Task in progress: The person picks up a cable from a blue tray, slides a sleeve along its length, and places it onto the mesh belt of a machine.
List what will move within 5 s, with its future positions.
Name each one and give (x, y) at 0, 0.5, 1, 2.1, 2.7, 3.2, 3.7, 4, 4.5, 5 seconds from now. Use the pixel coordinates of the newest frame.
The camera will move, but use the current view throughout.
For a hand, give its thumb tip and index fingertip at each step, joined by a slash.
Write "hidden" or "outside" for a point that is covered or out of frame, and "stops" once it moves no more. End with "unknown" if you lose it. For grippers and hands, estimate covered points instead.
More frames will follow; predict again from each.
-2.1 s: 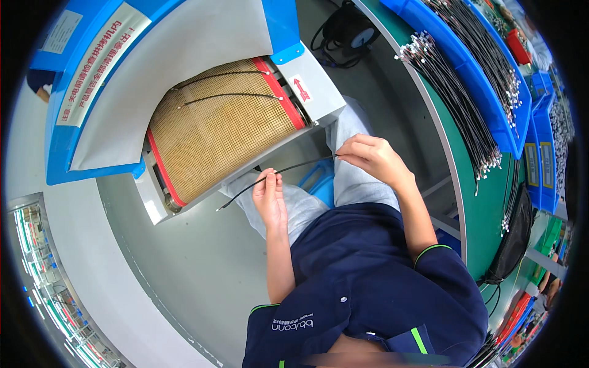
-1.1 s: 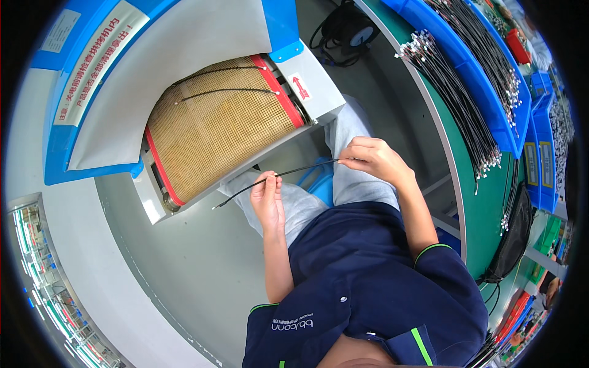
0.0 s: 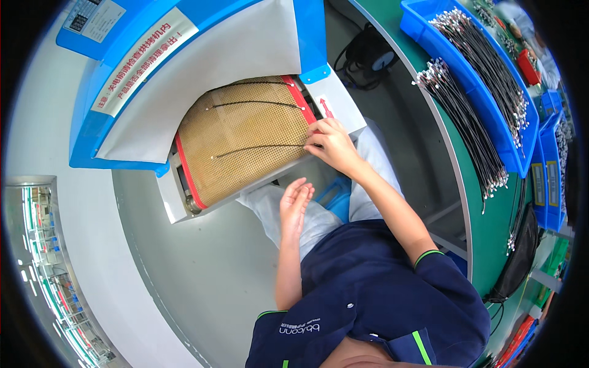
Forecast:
black cable with metal terminals: (260, 146) (270, 128) (277, 117) stops
black cable with metal terminals: hidden hidden hidden (344, 181) (374, 179) (377, 177) (372, 180) (374, 178) (369, 181) (364, 177)
left hand: (304, 188)/(303, 178) (312, 200)/(310, 189) (313, 202)/(312, 192) (292, 196)/(293, 193) (328, 199)/(326, 193) (328, 201)/(325, 197) (326, 200)/(323, 195) (325, 200)/(324, 195) (326, 198)/(325, 193) (320, 195)/(321, 191)
right hand: (309, 150)/(311, 146) (302, 136)/(306, 130) (470, 140)/(475, 138) (397, 176)/(397, 167) (347, 193)/(343, 187) (343, 198)/(339, 191) (339, 200)/(336, 194) (340, 198)/(338, 193) (342, 196)/(341, 190) (347, 191)/(345, 184)

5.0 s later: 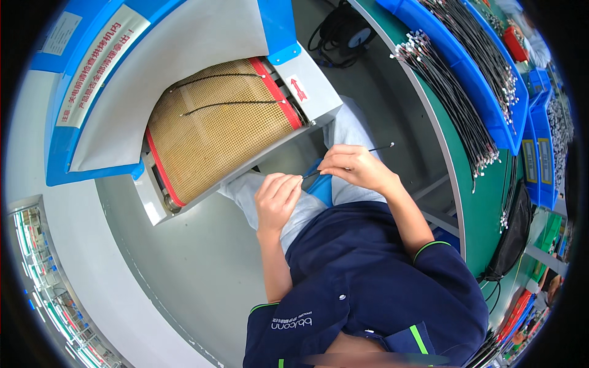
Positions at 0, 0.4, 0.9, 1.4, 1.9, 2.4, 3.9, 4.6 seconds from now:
black cable with metal terminals: (342, 159) (333, 151) (302, 159) (286, 161) (282, 165) (271, 167) (236, 108) (236, 108)
left hand: (297, 181)/(297, 178) (279, 175)/(269, 163) (280, 170)/(279, 163) (259, 177)/(257, 170) (257, 178)/(257, 172) (257, 176)/(257, 170) (290, 187)/(290, 180) (276, 176)/(269, 164)
right hand: (326, 175)/(322, 168) (343, 153)/(338, 147) (334, 156)/(335, 150) (344, 150)/(343, 147) (344, 156)/(344, 151) (326, 162)/(327, 151) (453, 109)/(458, 104) (396, 140)/(395, 134)

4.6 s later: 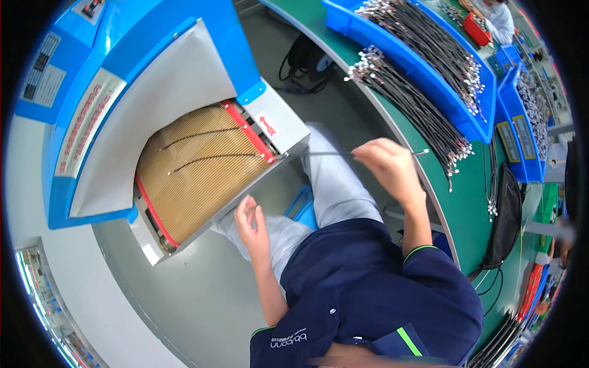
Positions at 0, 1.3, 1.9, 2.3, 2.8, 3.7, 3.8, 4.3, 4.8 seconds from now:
black cable with metal terminals: (352, 154) (331, 186) (328, 188) (325, 189) (305, 185) (268, 196) (268, 195) (265, 198) (260, 201)
left hand: (260, 208)/(252, 198) (288, 216)/(284, 212) (288, 214)/(286, 207) (286, 216)/(284, 209) (256, 213)/(254, 209) (250, 210)/(249, 204) stops
right hand: (364, 158)/(361, 152) (301, 212)/(298, 206) (297, 209)/(298, 203) (300, 208)/(296, 204) (318, 186)/(313, 179) (318, 180)/(317, 175) (319, 179)/(316, 174) (319, 181)/(319, 178) (316, 185)/(315, 174)

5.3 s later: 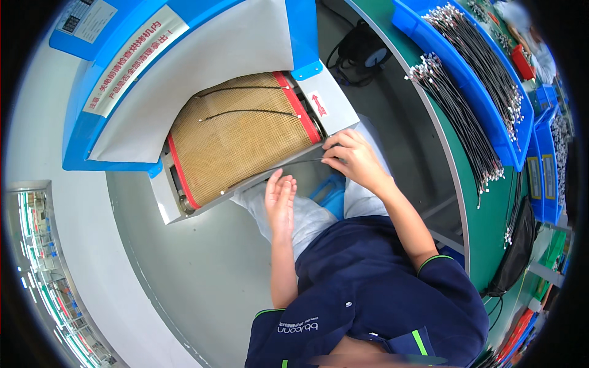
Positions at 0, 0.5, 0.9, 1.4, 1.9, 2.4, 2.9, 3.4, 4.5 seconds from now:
black cable with metal terminals: (274, 167) (254, 130) (269, 121) stops
black cable with metal terminals: hidden hidden hidden hidden (425, 137) (327, 178) (366, 172) (368, 179) (348, 173)
left hand: (286, 182)/(280, 170) (310, 201)/(309, 191) (309, 357)/(338, 358) (317, 362)/(342, 363) outside (298, 192)/(298, 181) (320, 193)/(319, 188) (324, 195)/(321, 189) (292, 186)/(288, 181)
right hand: (326, 162)/(329, 158) (293, 136)/(295, 133) (363, 124)/(366, 117) (465, 136)/(472, 135) (430, 150)/(430, 137) (376, 179)/(373, 171) (347, 189)/(339, 182) (336, 193)/(334, 187) (355, 177)/(356, 172)

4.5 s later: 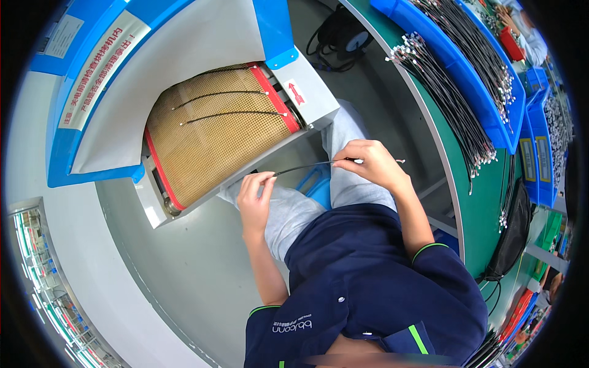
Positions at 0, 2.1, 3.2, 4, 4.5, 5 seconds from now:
black cable with metal terminals: (329, 162) (279, 172) (271, 173) (230, 123) (237, 115) (237, 115)
left hand: (273, 180)/(268, 175) (250, 183)/(250, 176) (253, 180)/(253, 172) (280, 187)/(276, 177) stops
right hand: (337, 166)/(338, 161) (340, 157)/(339, 153) (322, 164)/(323, 158) (267, 125)/(270, 122) (408, 99)/(409, 93) (471, 110)/(474, 108)

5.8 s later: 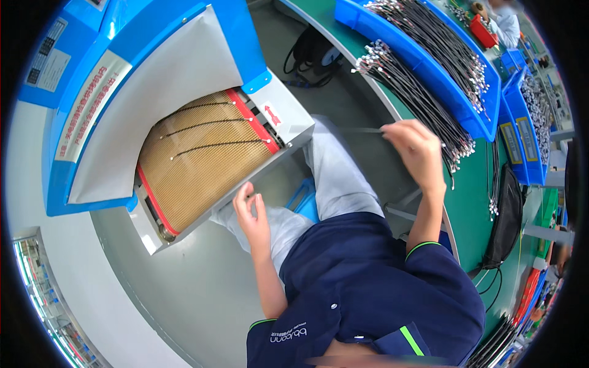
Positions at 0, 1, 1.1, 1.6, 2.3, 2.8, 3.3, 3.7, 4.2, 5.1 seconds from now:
black cable with metal terminals: (379, 131) (340, 160) (339, 161) (339, 168) (327, 180) (331, 175) (329, 176) (327, 177) (314, 169) (269, 189)
left hand: (259, 196)/(251, 185) (291, 201)/(290, 196) (291, 202)/(287, 196) (290, 205)/(284, 198) (284, 207)/(282, 201) (285, 206)/(279, 203) (284, 205)/(281, 201) (281, 203)/(280, 199) (263, 201)/(252, 189) (248, 202)/(246, 196)
right hand: (391, 136)/(388, 129) (310, 196)/(300, 190) (307, 195)/(300, 189) (305, 194)/(301, 189) (297, 207)/(294, 202) (295, 201)/(292, 195) (295, 202)/(292, 195) (297, 199)/(297, 192) (321, 171)/(315, 166) (322, 169)/(320, 164)

